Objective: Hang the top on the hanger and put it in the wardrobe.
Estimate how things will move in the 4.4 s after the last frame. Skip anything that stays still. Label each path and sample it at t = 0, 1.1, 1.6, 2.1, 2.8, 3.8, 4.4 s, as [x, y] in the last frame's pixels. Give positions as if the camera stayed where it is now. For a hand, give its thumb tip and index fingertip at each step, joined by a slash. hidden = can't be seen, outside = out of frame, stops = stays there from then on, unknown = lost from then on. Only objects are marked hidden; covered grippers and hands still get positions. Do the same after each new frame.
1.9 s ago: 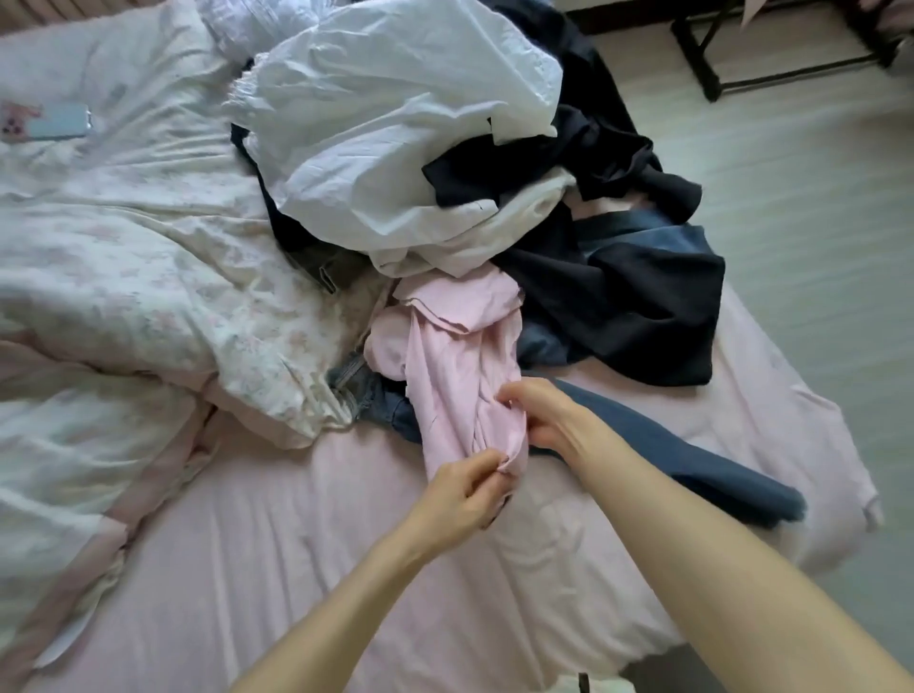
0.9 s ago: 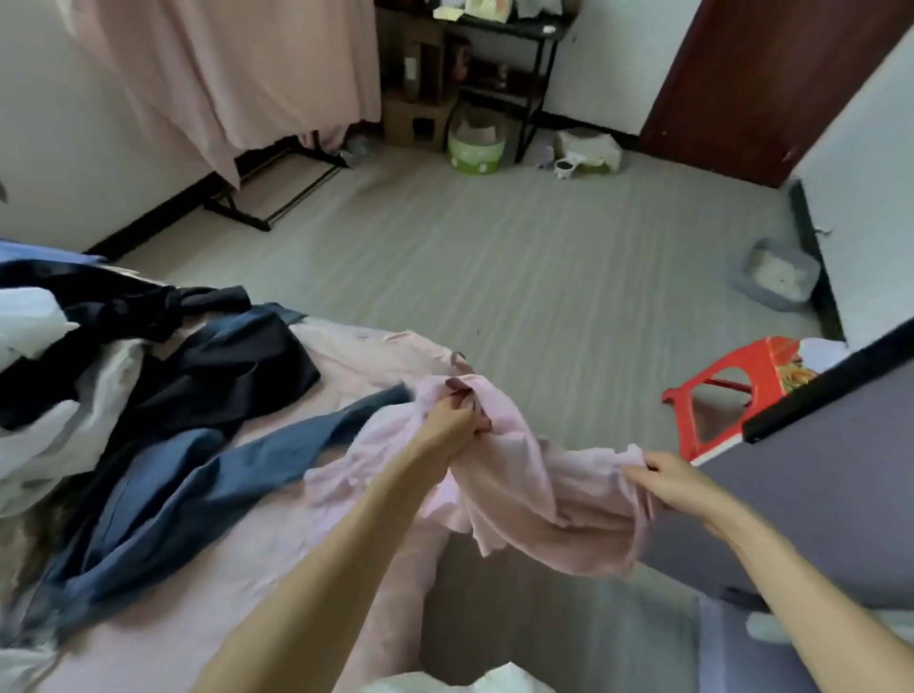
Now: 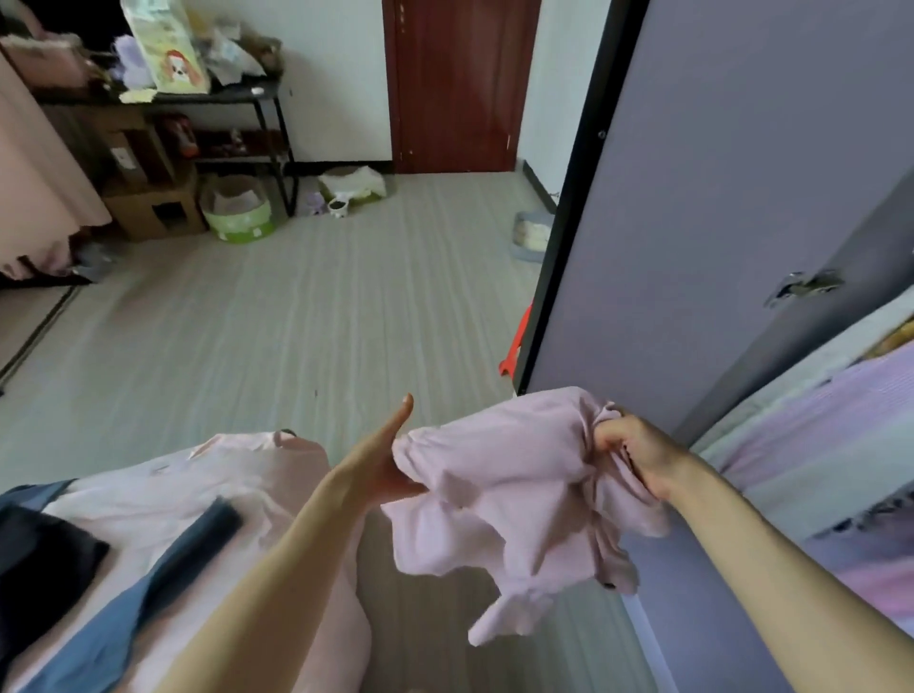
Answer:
pink printed T-shirt: [517, 493] [517, 431] [637, 439] [678, 448] [734, 398] [818, 317] [768, 342]
left hand: [423, 404]/[466, 447] [505, 264]/[539, 254] [592, 375]/[595, 279] [806, 296]/[788, 313] [832, 237]/[785, 238] [907, 196]/[882, 215] [879, 229]/[850, 238]
right hand: [594, 450]/[609, 437] [577, 386]/[601, 399] [668, 346]/[655, 341] [799, 398]/[796, 362] outside/[904, 350] outside outside/[909, 280]

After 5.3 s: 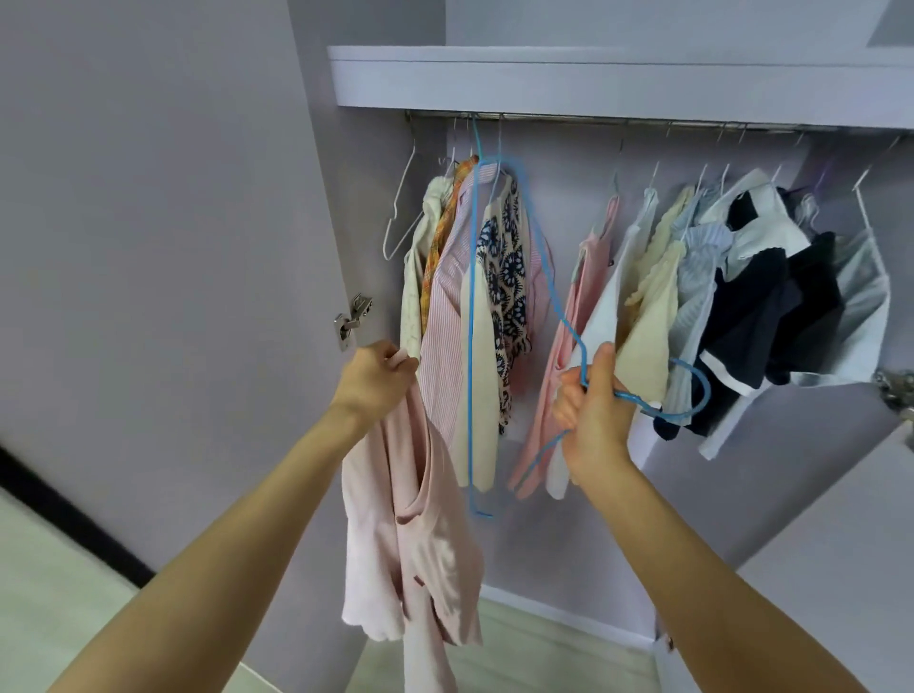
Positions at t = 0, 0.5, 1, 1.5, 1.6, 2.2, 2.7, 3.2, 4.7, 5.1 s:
pink printed T-shirt: [410, 522] [443, 522] [429, 519] [432, 488] [441, 476] [455, 489] [464, 501] [483, 504] [513, 381] [538, 388]
blue hanger: [531, 343] [548, 332] [528, 308] [494, 348] [501, 340] [479, 374] [504, 350] [502, 365] [585, 209] [574, 225]
left hand: [408, 359]/[402, 373] [453, 360]/[441, 374] [454, 348]/[447, 359] [363, 334]/[355, 343] [350, 348]/[332, 357] [398, 344]/[381, 352] [405, 361]/[394, 362] [407, 374]/[413, 374] [479, 282]/[483, 256] [482, 284]/[495, 261]
right hand: [603, 343]/[569, 380] [609, 329]/[576, 369] [583, 309]/[556, 351] [528, 336]/[544, 357] [532, 314]/[558, 334] [470, 339]/[498, 360] [493, 303]/[529, 332] [566, 416]/[565, 401] [572, 264]/[569, 269] [573, 272]/[575, 275]

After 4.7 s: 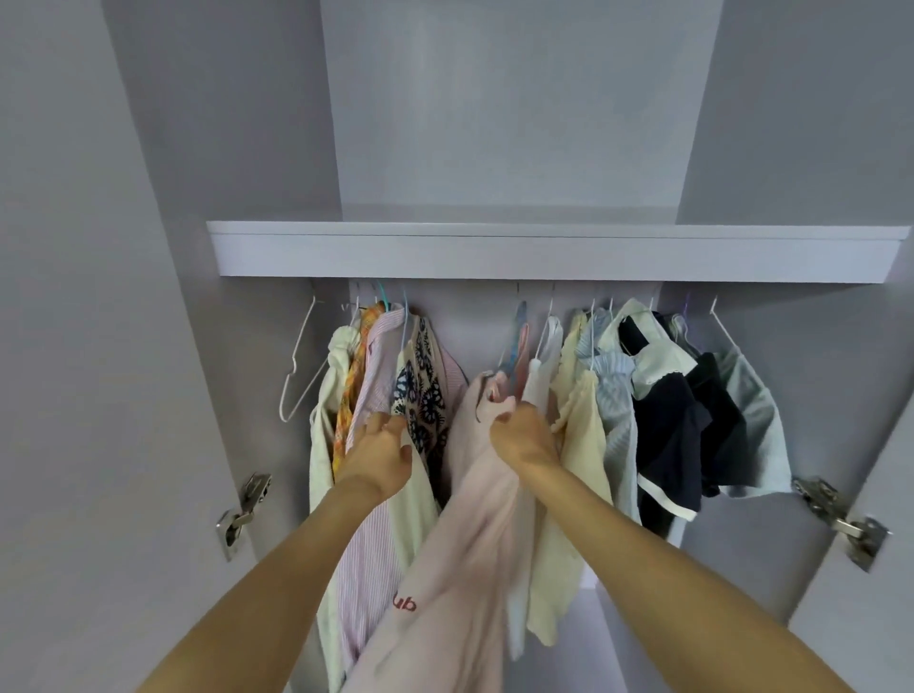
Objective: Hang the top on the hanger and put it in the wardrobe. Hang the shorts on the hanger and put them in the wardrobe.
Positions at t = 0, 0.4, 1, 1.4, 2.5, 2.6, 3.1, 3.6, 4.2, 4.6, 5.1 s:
pink printed T-shirt: [457, 550] [485, 551] [483, 485] [500, 461] [505, 469] [507, 470] [530, 533] stops
blue hanger: [507, 364] [499, 380] [504, 336] [519, 323] [519, 325] [532, 328] stops
left hand: [403, 443]/[404, 411] [405, 437]/[417, 408] [392, 422]/[396, 371] [394, 415]/[395, 375] [410, 421]/[410, 381] [410, 421]/[411, 380] [418, 499]/[405, 459] outside unknown
right hand: [502, 416]/[499, 419] [504, 422]/[506, 422] [501, 366]/[503, 371] [521, 355]/[525, 344] [524, 358]/[524, 360] [533, 358]/[534, 355] [525, 464]/[521, 437] outside unknown

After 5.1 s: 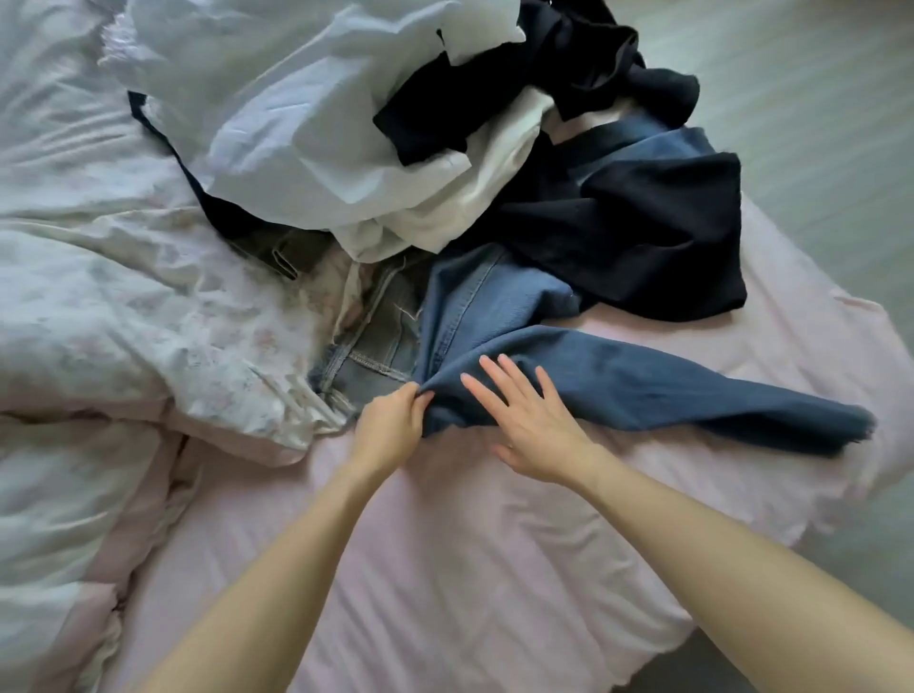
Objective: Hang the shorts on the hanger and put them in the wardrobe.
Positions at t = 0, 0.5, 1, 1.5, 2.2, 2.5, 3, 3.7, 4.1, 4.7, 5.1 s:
frayed denim jacket: [500, 350] [560, 423] outside hidden hidden hidden hidden hidden hidden hidden hidden
left hand: [421, 389]/[413, 404] [591, 463]/[586, 481] unknown
right hand: [492, 440]/[467, 371] [627, 482]/[601, 466] outside unknown

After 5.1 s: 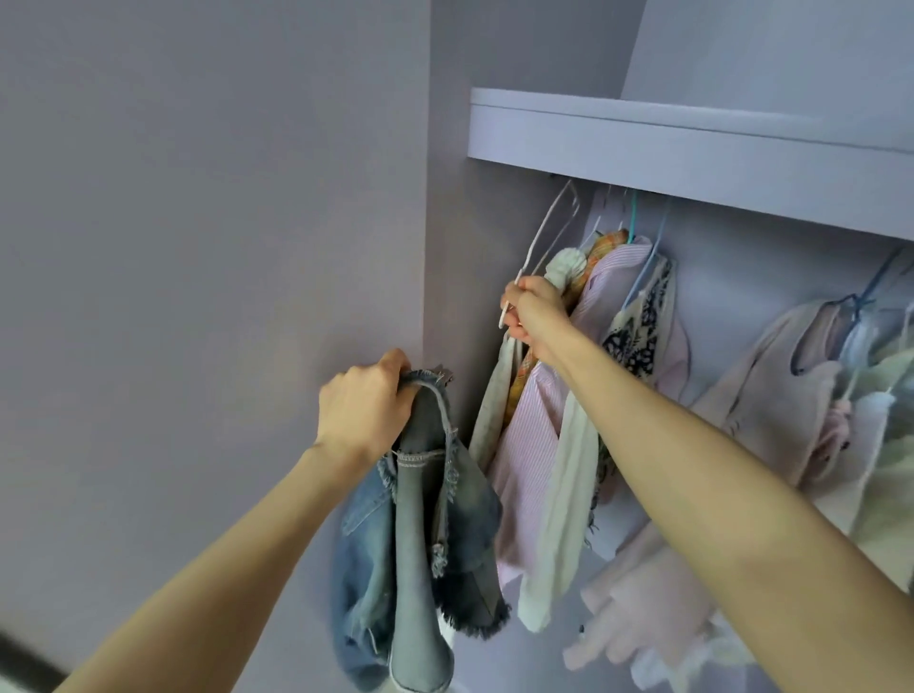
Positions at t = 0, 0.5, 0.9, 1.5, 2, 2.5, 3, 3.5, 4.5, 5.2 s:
frayed denim jacket: [414, 536] [409, 614] outside [418, 678] outside outside [469, 648] outside outside [431, 682]
white wire hanger: [543, 250] [545, 423] [560, 508] [578, 593] outside [544, 672] [584, 591] [567, 587] [508, 648] [510, 613]
left hand: [408, 368]/[400, 359] [408, 411]/[406, 456] [397, 504]/[407, 532] [409, 493]/[423, 511] [490, 516]/[509, 539] [328, 546]/[344, 520] [296, 517]/[331, 489] [475, 591]/[478, 575] [434, 560]/[431, 540] [405, 555]/[386, 560]
right hand: [512, 292]/[511, 292] [524, 553]/[528, 545] [562, 589]/[602, 645] [667, 559]/[675, 638] [495, 538]/[476, 512] [561, 510]/[565, 510] [655, 488]/[661, 489] [620, 490]/[618, 497] [609, 545]/[584, 518] [693, 573]/[668, 556]

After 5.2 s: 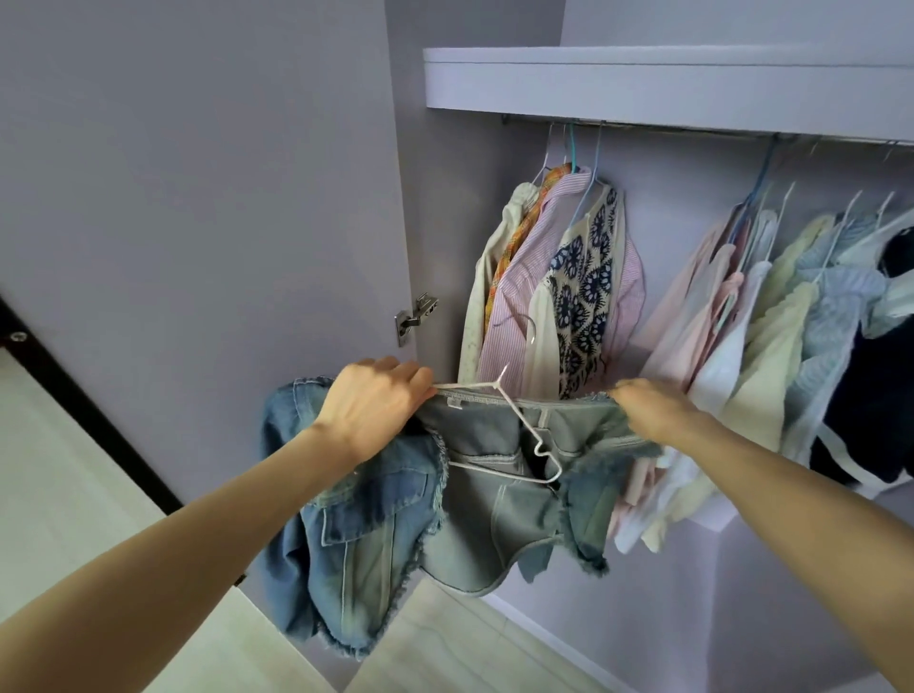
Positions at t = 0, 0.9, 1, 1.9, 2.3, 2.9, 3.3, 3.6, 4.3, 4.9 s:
frayed denim jacket: [443, 493] [446, 460] [452, 456] [552, 487] [546, 469] [537, 489] [657, 571] [679, 549] [575, 369] [611, 382]
white wire hanger: [490, 421] [470, 363] [472, 358] [534, 385] [574, 370] [540, 376] [630, 432] [651, 375] [643, 230] [644, 250]
left hand: [414, 400]/[400, 397] [392, 342]/[385, 347] [394, 334]/[386, 340] [434, 360]/[444, 339] [470, 364]/[474, 335] [458, 358]/[458, 360] [511, 374]/[513, 358] [519, 373]/[517, 355] [539, 287]/[555, 259] [534, 290]/[542, 260]
right hand: [630, 411]/[613, 406] [535, 392]/[549, 367] [537, 374]/[559, 370] [666, 427]/[643, 408] [689, 396]/[669, 384] [642, 420]/[641, 418] [706, 470]/[733, 484] [693, 420]/[708, 435] [637, 269]/[636, 271] [626, 291]/[631, 289]

